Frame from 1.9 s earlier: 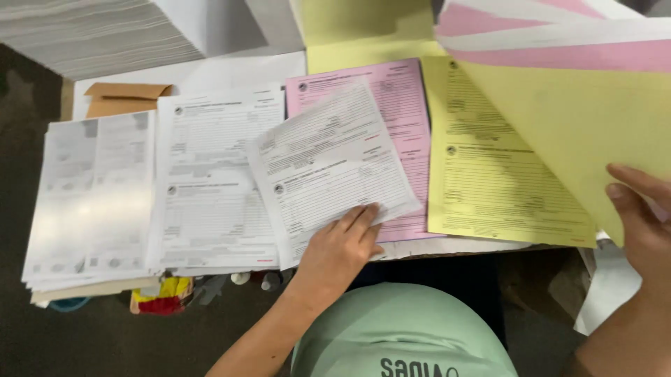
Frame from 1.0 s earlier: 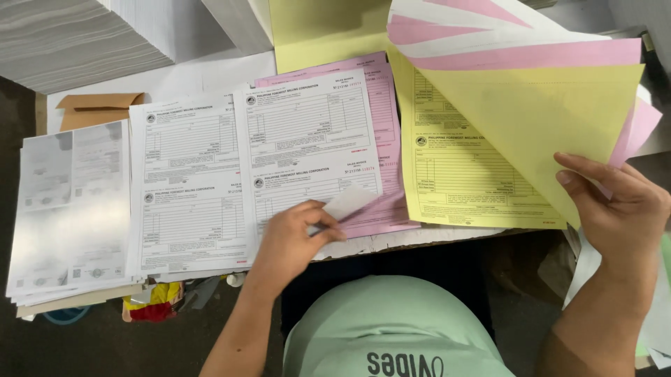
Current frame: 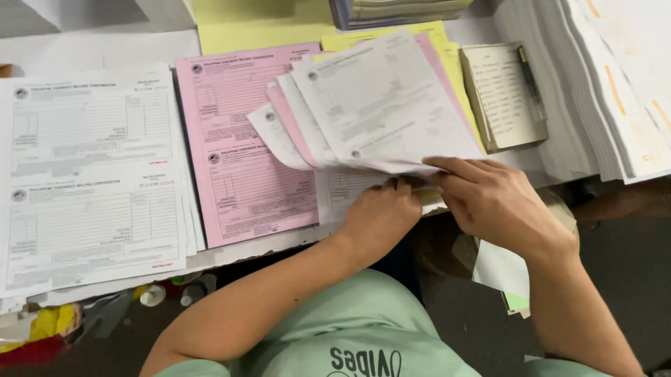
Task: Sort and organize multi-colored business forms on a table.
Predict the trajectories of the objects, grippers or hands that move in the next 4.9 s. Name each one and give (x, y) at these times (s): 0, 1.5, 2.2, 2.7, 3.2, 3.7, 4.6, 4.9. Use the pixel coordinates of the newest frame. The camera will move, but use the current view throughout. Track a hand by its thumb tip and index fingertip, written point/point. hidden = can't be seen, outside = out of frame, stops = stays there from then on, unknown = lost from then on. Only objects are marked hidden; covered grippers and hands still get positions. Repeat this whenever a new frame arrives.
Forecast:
bundle of collated white, pink and yellow forms: (377, 110) (428, 92) (437, 105) (438, 108) (547, 13) (358, 91) (359, 98) (321, 112)
white invoice form: (92, 180) (157, 189) (243, 173) (244, 144) (317, 130) (336, 175) hidden hidden
pink invoice form: (246, 147) (246, 147) (246, 147) (275, 170) (409, 144) hidden hidden hidden
yellow invoice form: hidden (381, 163) (381, 163) (381, 163) (381, 163) (381, 163) (381, 163) (402, 158)
left hand: (399, 208)/(401, 203) (225, 244)/(256, 229) (276, 257)/(278, 247) (243, 213)/(246, 200) (376, 195)/(386, 165) (396, 190)/(396, 186) (388, 179)/(414, 153) (363, 183)/(370, 170)
right hand: (448, 194)/(444, 190) (490, 168)/(492, 165) (470, 168)/(473, 161) (472, 172)/(472, 161) (553, 128)/(551, 125) (431, 184)/(417, 164) (382, 113)/(349, 81) (390, 109)/(358, 96)

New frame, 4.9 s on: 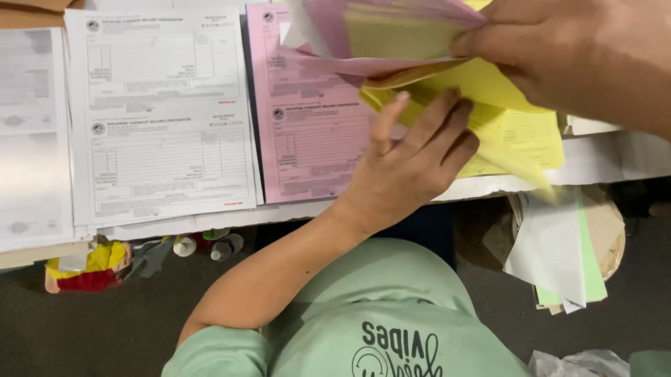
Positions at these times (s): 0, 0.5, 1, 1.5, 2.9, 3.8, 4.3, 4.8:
bundle of collated white, pink and yellow forms: (419, 52) (380, 56) (336, 60) (397, 69) (407, 79) (430, 95) (443, 97) (430, 76)
yellow invoice form: (482, 120) (481, 84) hidden hidden hidden hidden hidden hidden
left hand: (456, 140)/(471, 124) (496, 137)/(495, 125) (99, 122)/(155, 60) (258, 156)/(222, 95) (221, 179)/(190, 161) (272, 164)/(241, 119) (255, 168)/(220, 134) (262, 156)/(228, 123)

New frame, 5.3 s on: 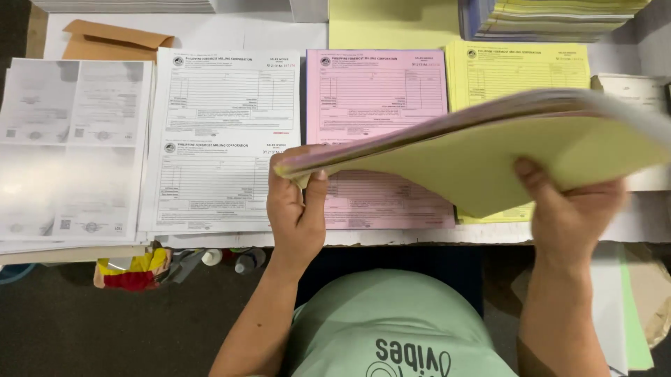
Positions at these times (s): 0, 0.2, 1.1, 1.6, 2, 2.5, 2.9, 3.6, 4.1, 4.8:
bundle of collated white, pink and yellow forms: (477, 147) (441, 178) (482, 60) (475, 129) (483, 76) (480, 67) (492, 108) (492, 114) (476, 128) (439, 115)
left hand: (325, 174)/(322, 157) (350, 165)/(349, 151) (345, 121)/(333, 98) (345, 145)/(333, 128) (331, 140)/(327, 123) (334, 144)/(326, 122) (351, 136)/(354, 116) (340, 143)/(335, 128) (342, 149)/(334, 131) (384, 181)/(393, 175)
right hand: (532, 164)/(559, 141) (542, 159)/(580, 111) (522, 109)/(585, 71) (521, 126)/(573, 108) (532, 120)/(576, 99) (514, 132)/(554, 102) (554, 126)/(591, 83) (516, 152)/(535, 140) (502, 168)/(515, 156) (526, 69)/(551, 38)

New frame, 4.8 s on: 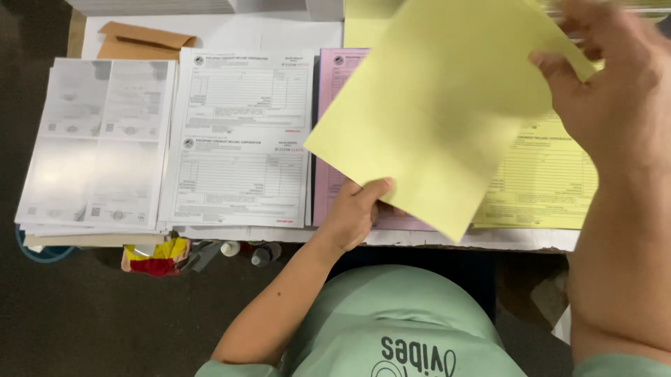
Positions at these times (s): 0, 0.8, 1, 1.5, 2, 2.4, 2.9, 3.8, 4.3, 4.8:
bundle of collated white, pink and yellow forms: (446, 110) (399, 6) (400, 3) (399, 17) (399, 17) (399, 17) (399, 17) outside outside outside
left hand: (387, 179)/(398, 172) (399, 15)/(408, 19) outside/(410, 9) (342, 29)/(349, 30) (263, 156)/(273, 143) (201, 183)/(209, 171) (170, 206)/(173, 197) (409, 54)/(413, 12) (401, 7)/(394, 13) (421, 40)/(411, 13)
right hand: (537, 60)/(564, 26) (502, 125)/(504, 114) (502, 125)/(503, 115) (500, 129)/(500, 120) (470, 157)/(474, 139) (333, 164)/(328, 152) (231, 230)/(233, 199) outside outside outside

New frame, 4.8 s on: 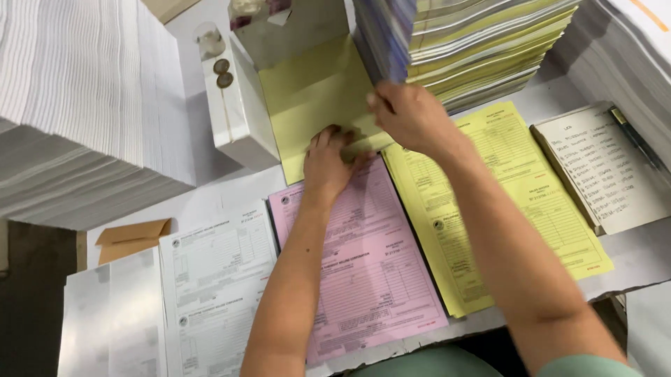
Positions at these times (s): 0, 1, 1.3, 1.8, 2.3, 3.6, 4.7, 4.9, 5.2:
bundle of collated white, pink and yellow forms: (320, 105) (322, 169) stops
white invoice form: (218, 298) (218, 298) (218, 298) (226, 314) (239, 311) hidden hidden hidden hidden
pink invoice form: (359, 257) (359, 257) (359, 257) (359, 257) (359, 257) (390, 213) hidden hidden hidden
bundle of collated white, pink and yellow forms: hidden hidden hidden hidden hidden hidden (485, 207) (498, 203) (508, 198)
white invoice form: hidden hidden hidden hidden hidden (187, 318) (323, 263) (328, 261) (332, 267)
pink invoice form: hidden hidden hidden hidden hidden (327, 299) (380, 303) (374, 291) (383, 295)
left hand: (366, 155)/(350, 137) (322, 341)/(327, 329) outside outside outside (183, 375)/(146, 372) (361, 334)/(349, 328) (359, 332)/(348, 325) (362, 334)/(352, 310)
right hand: (378, 96)/(379, 101) (327, 188)/(326, 189) outside/(219, 353) outside/(235, 369) (244, 338)/(254, 324) (410, 328)/(417, 274) (550, 295)/(558, 292) (569, 275)/(580, 262) (592, 258)/(598, 251)

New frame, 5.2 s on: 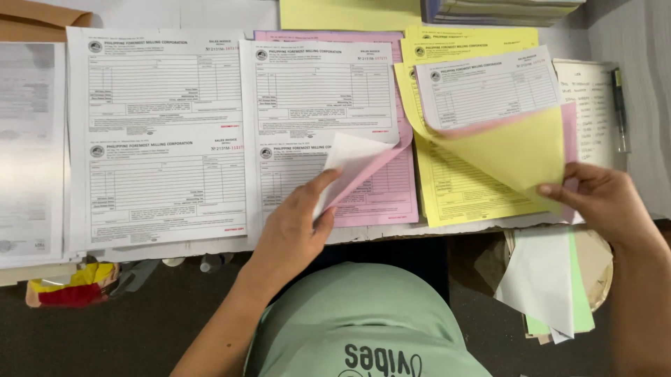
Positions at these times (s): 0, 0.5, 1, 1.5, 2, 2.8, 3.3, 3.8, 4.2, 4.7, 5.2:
bundle of collated white, pink and yellow forms: (493, 126) (355, 68) (448, 21) (469, 125) (475, 120) (474, 121) (603, 68) (474, 103) (486, 125) (495, 96) (509, 112)
white invoice form: (320, 131) (296, 154) hidden hidden hidden hidden hidden hidden hidden hidden hidden
pink invoice form: (377, 168) (371, 222) hidden hidden hidden hidden hidden hidden hidden hidden hidden
white invoice form: (159, 138) (159, 138) (159, 138) (168, 148) (185, 110) (297, 127) (376, 82) (397, 178) hidden hidden hidden
pink invoice form: hidden hidden (325, 128) (325, 128) (325, 128) (367, 189) (483, 48) hidden hidden hidden hidden
white invoice form: hidden hidden hidden hidden (158, 138) (158, 138) (158, 138) (158, 138) (158, 138) (177, 153) (76, 122)
left hand: (334, 210)/(331, 183) (338, 219)/(346, 191) (249, 246)/(228, 215) (171, 248)/(167, 235) (232, 197)/(247, 170) (328, 217)/(319, 202) (400, 190)/(432, 156) (476, 217)/(476, 210) (343, 246)/(353, 232) (196, 255)/(187, 250) (113, 219)/(105, 195)
right hand: (543, 192)/(547, 189) (374, 216)/(359, 164) (473, 141)/(467, 109) (506, 226)/(507, 211) (503, 206)/(514, 193) (518, 190)/(519, 182) (646, 123)/outside (503, 226)/(491, 187) (509, 182)/(520, 175) (523, 177)/(527, 172) (541, 178)/(538, 176)

